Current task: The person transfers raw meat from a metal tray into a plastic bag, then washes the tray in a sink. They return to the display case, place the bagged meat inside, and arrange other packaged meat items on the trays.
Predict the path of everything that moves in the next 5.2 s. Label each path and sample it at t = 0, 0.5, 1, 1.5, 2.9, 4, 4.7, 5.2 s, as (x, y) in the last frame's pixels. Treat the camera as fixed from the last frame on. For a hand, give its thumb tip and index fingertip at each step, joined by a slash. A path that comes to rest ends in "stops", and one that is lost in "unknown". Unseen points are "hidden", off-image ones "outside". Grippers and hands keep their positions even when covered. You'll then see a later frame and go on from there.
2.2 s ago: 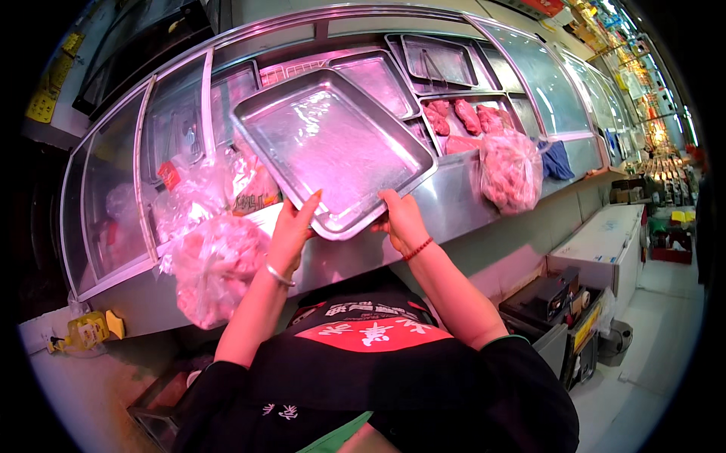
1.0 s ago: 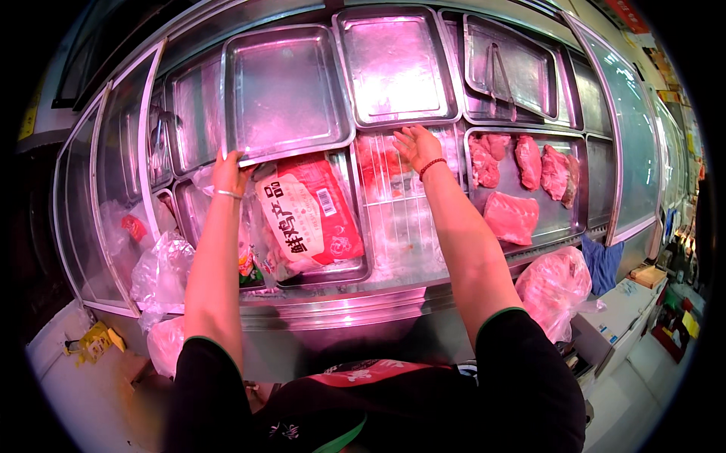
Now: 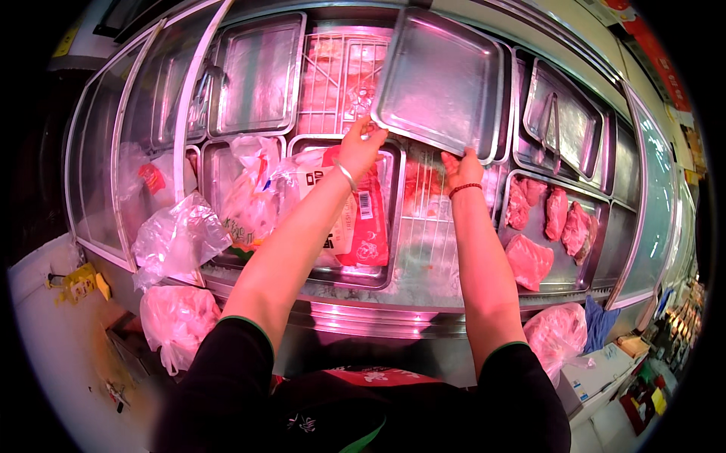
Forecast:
empty steel tray: (440, 84) (451, 84) (438, 82) (354, 73) (348, 92) stops
left hand: (383, 132)/(375, 120) (334, 164)/(332, 151) (299, 223)/(297, 207) (265, 292)/(262, 275) (304, 239)/(282, 217) (304, 211)/(290, 210) (301, 191)/(301, 198) (342, 222)/(346, 220)
right hand: (467, 146)/(461, 148) (477, 146)/(473, 149) (467, 149)/(463, 149) (389, 122)/(389, 125) (402, 256)/(414, 269) (359, 215)/(373, 198) (396, 223)/(407, 213) (394, 229)/(397, 227)

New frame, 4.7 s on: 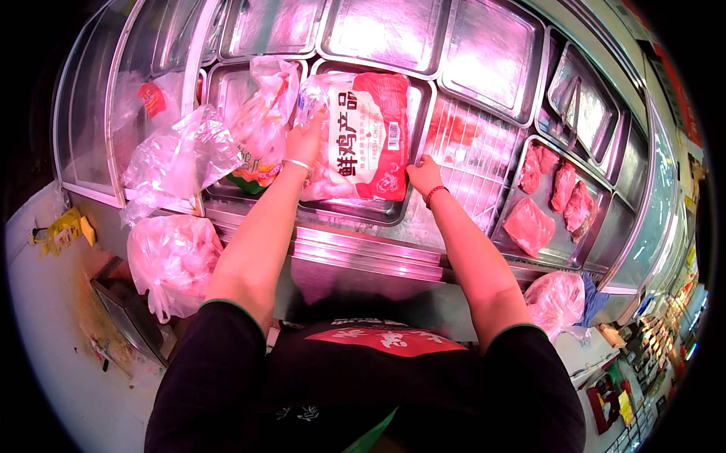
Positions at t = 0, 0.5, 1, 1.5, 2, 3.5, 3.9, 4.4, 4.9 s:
deep steel tray: (365, 145) (364, 147) (392, 161) (421, 152) (481, 140) (488, 49) stops
red and white chicken package: (354, 136) (373, 141) (370, 128) (344, 129) (325, 132) (354, 131) (362, 125) (322, 91) (270, 11)
left hand: (317, 120)/(314, 129) (368, 151)/(372, 150) (342, 167)/(342, 168) (305, 155)/(298, 136) (298, 154)/(294, 134) (368, 144)/(369, 139) (381, 125)/(384, 119) (311, 55)/(307, 43) outside
right hand: (410, 165)/(421, 158) (407, 171)/(409, 170) (430, 187)/(430, 188) (466, 178)/(470, 182) (521, 178)/(518, 184) (511, 92)/(508, 94) (488, 113)/(487, 115) (463, 215)/(469, 200) (447, 261)/(451, 246)

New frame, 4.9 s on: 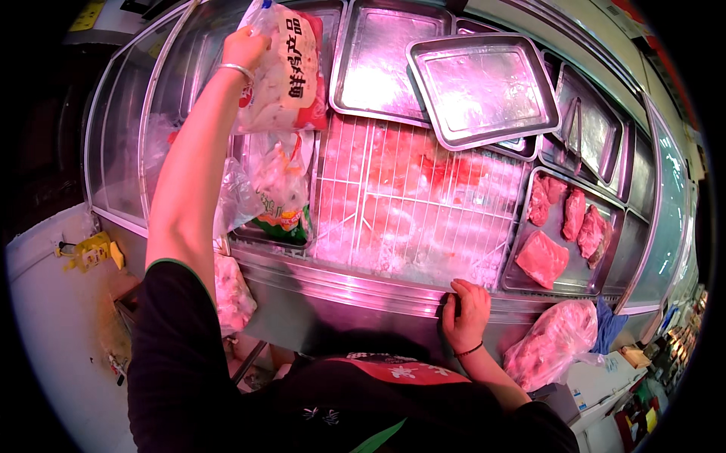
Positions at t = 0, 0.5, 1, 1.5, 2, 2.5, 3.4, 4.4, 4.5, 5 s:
red and white chicken package: (281, 70) (283, 65) (287, 63) (281, 71) (307, 65) (286, 89) (255, 171) (273, 166) (272, 176) (274, 172)
large knotted clear bag of meat: (551, 342) (551, 342) (551, 342) (551, 342) (551, 342) (551, 342) (551, 342) (551, 342) (551, 342) (569, 367)
left hand: (267, 41)/(265, 39) (263, 25)/(261, 17) (265, 32)/(261, 27) (257, 66)/(248, 58) (286, 37)/(283, 40) (233, 38)/(231, 45) (222, 157)/(216, 144) (265, 161)/(256, 147) (286, 160)/(277, 141) (436, 236)/(435, 219)
right hand: (453, 298)/(457, 284) (454, 299)/(455, 288) (455, 299)/(455, 289) (454, 301)/(454, 291) (453, 300)/(452, 290) (454, 298)/(453, 288) (445, 299)/(448, 289) (445, 290)/(446, 287) (443, 288)/(445, 285) (565, 348)/(580, 342)

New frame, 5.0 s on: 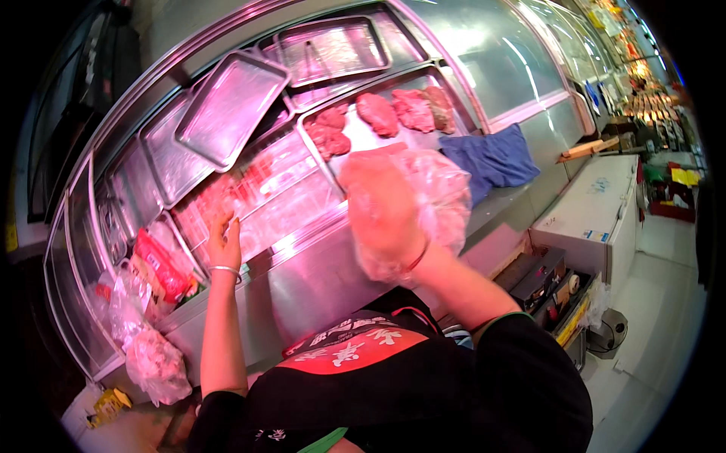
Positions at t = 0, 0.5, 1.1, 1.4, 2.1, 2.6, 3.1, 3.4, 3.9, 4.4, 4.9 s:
large knotted clear bag of meat: (417, 210) (413, 217) (413, 217) (413, 217) (413, 217) (413, 217) (415, 214) (407, 216) (395, 196) stops
steel tray of raw pork cuts: (380, 127) (380, 127) (390, 144) (371, 151) (295, 196) (272, 203) (300, 179) (300, 179) hidden hidden hidden
left hand: (236, 222)/(231, 213) (314, 169)/(305, 170) (331, 182)/(320, 179) (308, 189)/(298, 188) (222, 243)/(215, 242) (194, 237)/(188, 236) (406, 241)/(405, 206) (410, 250)/(407, 217) (598, 238)/(609, 198) (606, 250)/(610, 248) (612, 223)/(613, 223)
right hand: (357, 197)/(352, 177) (482, 132)/(495, 121) (491, 135)/(500, 123) (491, 135)/(500, 122) (490, 135)/(498, 122) (489, 134)/(497, 123) (481, 130)/(491, 120) (489, 181)/(496, 165) (521, 250)/(525, 240) (545, 273)/(547, 270) (586, 294)/(581, 295)

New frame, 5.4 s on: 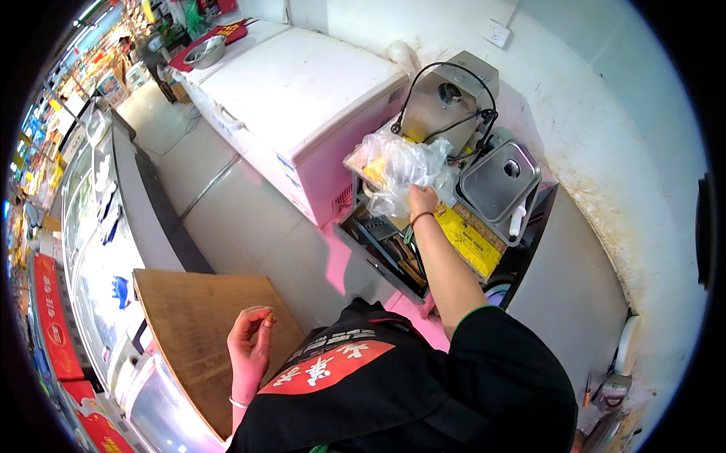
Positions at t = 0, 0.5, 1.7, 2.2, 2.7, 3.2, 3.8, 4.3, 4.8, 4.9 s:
small crumpled clear plastic bag: (406, 172) (413, 184) (417, 228) (417, 228) (417, 228) (417, 228) hidden hidden hidden hidden
large translucent plastic sheet: (403, 55) (403, 55) (402, 51) (361, 3) (241, 147) (165, 326) outside outside outside outside
left hand: (269, 321)/(269, 314) (300, 218)/(304, 212) (330, 153)/(328, 147) (327, 143)/(322, 133) (207, 182)/(203, 178) (179, 368)/(166, 364) outside outside outside outside
right hand: (411, 184)/(416, 187) (436, 204)/(442, 207) (410, 57)/(418, 59) outside (282, 83)/(277, 89) (190, 269)/(185, 269) outside outside outside outside

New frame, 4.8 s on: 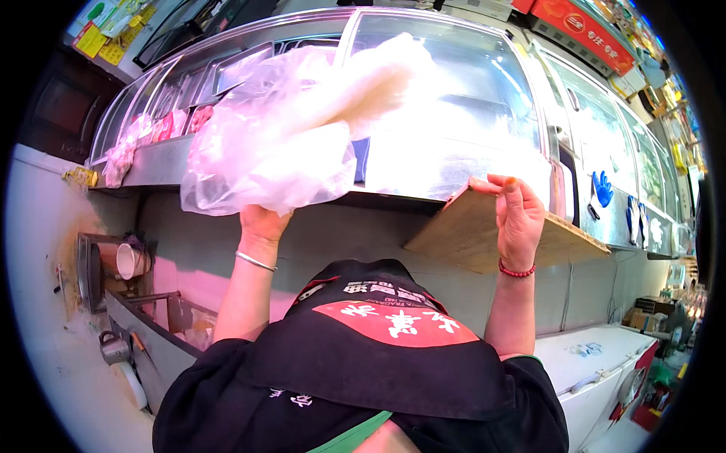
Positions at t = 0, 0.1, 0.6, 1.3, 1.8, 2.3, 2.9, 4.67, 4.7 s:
large translucent plastic sheet: (295, 130) (337, 152) (339, 136) (253, 48) (230, 105) (228, 111) (234, 76) (252, 87) (252, 87)
left hand: (245, 172)/(275, 152) (256, 177)/(283, 159) (323, 217)/(321, 181) (143, 100)/(143, 96) (154, 176)/(151, 180) (193, 131)/(192, 134) (208, 102)/(220, 110) (248, 97)/(253, 90) (245, 98)/(250, 92)
right hand: (502, 186)/(496, 162) (497, 174)/(470, 157) (391, 149)/(391, 138) (448, 15)/(454, 14) (393, 53)/(394, 59) (359, 55)/(374, 54) (350, 3)/outside (288, 156)/(301, 133) (289, 157)/(300, 135)

